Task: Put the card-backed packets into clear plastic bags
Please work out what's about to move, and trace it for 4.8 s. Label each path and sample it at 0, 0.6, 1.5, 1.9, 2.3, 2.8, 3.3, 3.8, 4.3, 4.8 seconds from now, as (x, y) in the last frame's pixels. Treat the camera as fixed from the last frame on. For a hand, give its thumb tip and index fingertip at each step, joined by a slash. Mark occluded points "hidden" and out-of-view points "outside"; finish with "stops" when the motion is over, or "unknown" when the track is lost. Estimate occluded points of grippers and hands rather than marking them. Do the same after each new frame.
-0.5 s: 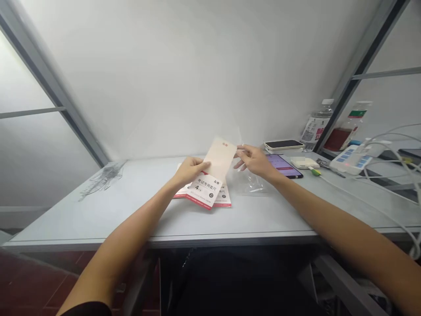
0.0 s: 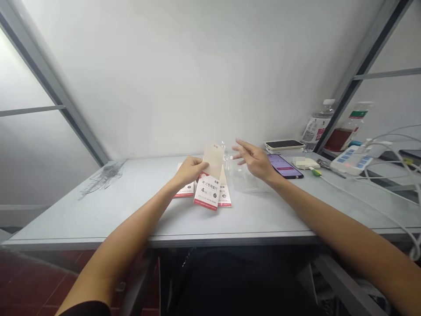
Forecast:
beige card packet with red and white label: (210, 176) (212, 170) (210, 163) (211, 163) (210, 163) (209, 160) (209, 160) (210, 162) (214, 164) (219, 162)
clear plastic bag with snap button: (242, 167) (241, 154) (230, 163) (231, 162) (230, 165) (231, 165) (228, 164) (228, 164) (229, 168) (232, 165)
left hand: (209, 165)/(201, 174) (211, 164)/(207, 173) (203, 156)/(199, 163) (203, 156)/(201, 161) (204, 156)/(202, 160) (203, 156)/(201, 161) (202, 154)/(201, 157) (203, 154)/(201, 158) (208, 157)/(209, 160) (215, 167)/(216, 173)
right hand: (239, 148)/(235, 140) (248, 139)/(238, 136) (236, 151)/(224, 155) (237, 151)/(225, 157) (235, 150)/(224, 160) (238, 148)/(224, 161) (232, 153)/(219, 166) (225, 160)/(219, 170) (223, 160)/(219, 173) (232, 154)/(228, 168)

